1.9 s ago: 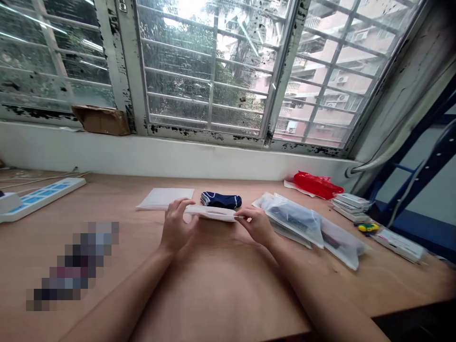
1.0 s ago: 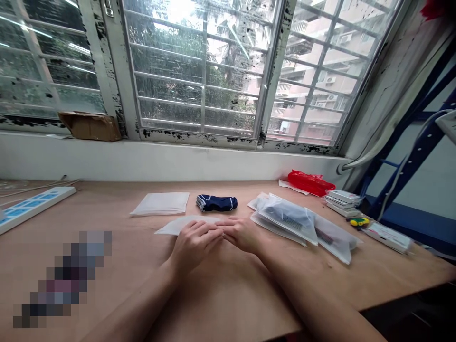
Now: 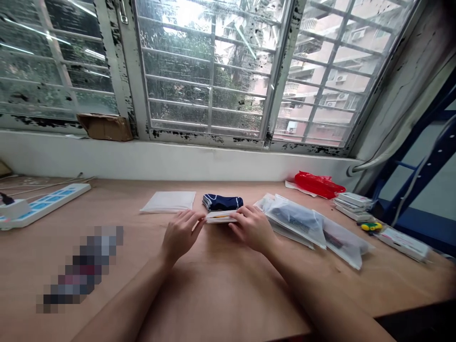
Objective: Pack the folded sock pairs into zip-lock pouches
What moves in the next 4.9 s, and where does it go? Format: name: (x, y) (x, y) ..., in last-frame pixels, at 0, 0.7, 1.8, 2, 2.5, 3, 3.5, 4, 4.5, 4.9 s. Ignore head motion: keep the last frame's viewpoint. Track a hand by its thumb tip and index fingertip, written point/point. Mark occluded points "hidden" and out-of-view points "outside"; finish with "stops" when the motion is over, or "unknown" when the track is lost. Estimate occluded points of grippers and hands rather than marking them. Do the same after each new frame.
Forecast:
frosted zip-lock pouch: (217, 218) (223, 222) (230, 243) (230, 243) (230, 243) (230, 243) (230, 243) (236, 234) (171, 158) (171, 198)
mustard yellow socks: (222, 218) (225, 224) (233, 230) (224, 205) (220, 198) (222, 199) (219, 200) (222, 198) stops
left hand: (204, 220)/(204, 220) (214, 228)/(214, 230) (221, 215)/(224, 216) (213, 196)/(213, 197) (214, 188)/(204, 186) (216, 186)/(219, 182) (219, 206)/(223, 198) (232, 259)/(231, 264) (152, 154)/(151, 153) (155, 211)/(162, 205)
right hand: (231, 223)/(230, 220) (235, 226)/(230, 226) (238, 222)/(230, 216) (238, 202)/(238, 194) (235, 196)/(236, 191) (232, 189)/(231, 186) (221, 211)/(224, 196) (247, 211)/(247, 209) (249, 208)/(250, 211) (247, 212)/(248, 215)

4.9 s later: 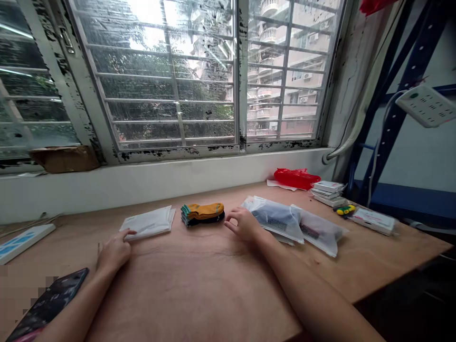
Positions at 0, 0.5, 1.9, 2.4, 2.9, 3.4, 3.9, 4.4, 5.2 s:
frosted zip-lock pouch: (276, 218) (279, 219) (193, 243) (159, 250) (196, 233) (185, 246) (187, 252) (193, 259) (169, 341)
blue striped socks: (276, 217) (282, 218) (188, 245) (141, 253) (181, 239) (152, 260) (141, 271) (124, 279) (185, 206)
left hand: (128, 242)/(136, 232) (171, 234)/(172, 228) (185, 241)/(190, 240) (196, 255)/(205, 253) (173, 236)/(174, 236) (161, 234)/(165, 231) (166, 240)/(171, 238) (168, 239)/(175, 239) (175, 275)/(172, 282)
right hand: (224, 223)/(226, 225) (254, 221)/(252, 210) (207, 240)/(202, 239) (200, 252)/(197, 254) (221, 223)/(213, 223) (193, 229)/(194, 233) (196, 250)/(189, 237) (195, 240)/(199, 245) (206, 193)/(213, 194)

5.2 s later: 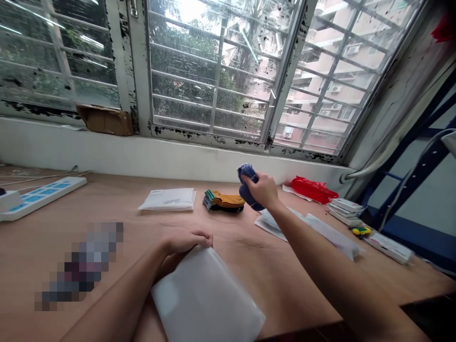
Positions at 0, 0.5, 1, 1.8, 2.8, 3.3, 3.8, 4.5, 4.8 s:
mustard yellow socks: (224, 199) (224, 199) (224, 201) (226, 199) (226, 232) (218, 212) (227, 210) stops
navy socks with white trim: (225, 208) (225, 208) (225, 210) (226, 211) (226, 217) (220, 200) (226, 199) stops
frosted zip-lock pouch: (207, 299) (204, 300) (195, 279) (201, 283) (207, 299) (211, 285) (217, 253) (178, 197) (171, 199)
blue striped socks: (250, 187) (216, 222) (212, 217) (212, 217) (212, 217) (214, 210) (226, 212) stops
left hand: (209, 247)/(206, 253) (207, 250)/(201, 253) (206, 251)/(203, 253) (208, 248)/(203, 250) (210, 247)/(205, 251) (214, 238)/(203, 242) (223, 234)/(222, 223) (168, 205)/(170, 195) (192, 206)/(192, 198)
right hand: (241, 181)/(244, 184) (220, 234)/(222, 230) (222, 197)/(224, 195) (224, 198)/(225, 196) (228, 237)/(225, 221) (220, 214)/(219, 197) (235, 242)/(237, 242) (272, 227)/(271, 210) (270, 227)/(275, 204)

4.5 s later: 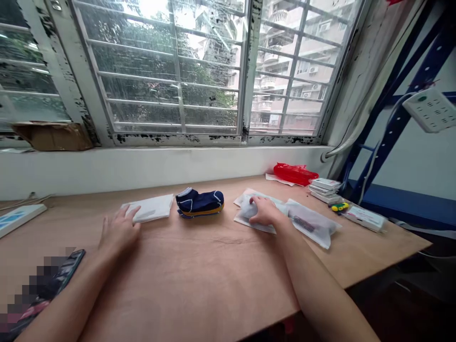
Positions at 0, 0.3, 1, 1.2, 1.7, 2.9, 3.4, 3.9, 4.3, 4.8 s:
frosted zip-lock pouch: (258, 211) (256, 211) (214, 240) (193, 236) (145, 242) (192, 223) (186, 225) (184, 234) (193, 235) (190, 323)
grey socks with blue trim: hidden hidden hidden (202, 235) hidden (201, 221) (200, 226) (204, 226) (207, 224) (234, 188)
left hand: (137, 219)/(140, 207) (158, 216)/(159, 208) (189, 241)/(194, 244) (172, 225)/(174, 226) (194, 242)/(203, 238) (162, 223)/(165, 221) (169, 228)/(171, 228) (174, 234)/(177, 222) (186, 238)/(190, 236) (172, 301)/(165, 302)
right hand: (250, 222)/(249, 204) (249, 222)/(254, 197) (218, 223)/(215, 217) (232, 215)/(221, 209) (197, 241)/(196, 242) (221, 210)/(219, 202) (202, 231)/(200, 224) (202, 230)/(205, 234) (205, 234)/(205, 237) (223, 187)/(227, 184)

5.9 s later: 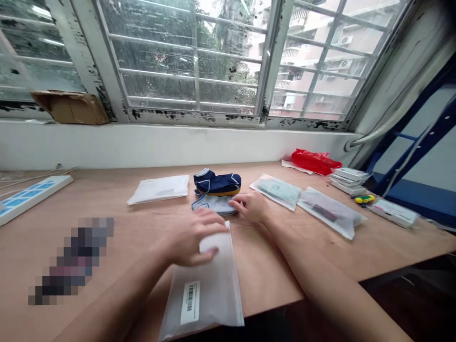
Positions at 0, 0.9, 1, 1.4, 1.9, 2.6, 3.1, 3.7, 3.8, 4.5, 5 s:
frosted zip-lock pouch: (205, 283) (145, 151) (148, 160) (159, 187) (151, 192) (158, 191) stops
frosted zip-lock pouch: (276, 191) (276, 191) (276, 191) (276, 191) (276, 191) (279, 186) (269, 195) (219, 219) (214, 217) (189, 223) (213, 211)
green socks with yellow trim: (276, 190) (276, 190) (276, 190) (276, 190) (276, 190) (281, 186) (269, 196) (218, 221) (213, 220) (203, 225) (213, 214)
left hand: (218, 252)/(232, 237) (128, 144)/(119, 141) (149, 171)/(151, 166) (169, 174)/(169, 172) (183, 179)/(175, 176) (172, 177)/(163, 174) (197, 208)/(194, 196) (190, 202)/(194, 205) (182, 198)/(186, 203) (202, 216)/(208, 215) (174, 202)/(178, 202)
right hand: (229, 203)/(231, 208) (235, 197)/(240, 205) (234, 198)/(239, 206) (233, 200)/(236, 206) (244, 188)/(246, 194) (268, 186)/(268, 186) (275, 181)/(273, 183) (245, 214)/(242, 204) (241, 213)/(240, 207) (215, 219)/(212, 223) (245, 194)/(243, 202)

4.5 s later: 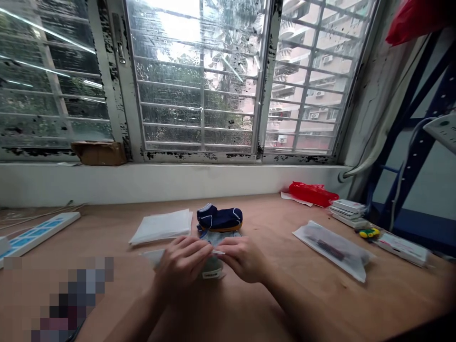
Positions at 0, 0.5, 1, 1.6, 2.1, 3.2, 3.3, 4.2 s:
frosted zip-lock pouch: (196, 261) (218, 248) (214, 258) (219, 266) outside (206, 335) (205, 335) (224, 254)
green socks with yellow trim: (208, 263) (218, 251) (213, 261) (218, 259) (250, 236) (213, 242) (212, 243) (210, 228)
left hand: (207, 253)/(213, 252) (182, 239)/(185, 238) (187, 246)/(190, 246) (192, 247)/(196, 250) (207, 286)/(200, 290) (200, 280)/(194, 281) (200, 276)/(194, 278) (197, 238)/(195, 247)
right hand: (221, 256)/(217, 262) (248, 229)/(247, 237) (223, 243)/(229, 251) (226, 253)/(229, 259) (252, 211)/(240, 218) (220, 264)/(216, 241) (224, 263)/(217, 240) (245, 236)/(242, 235)

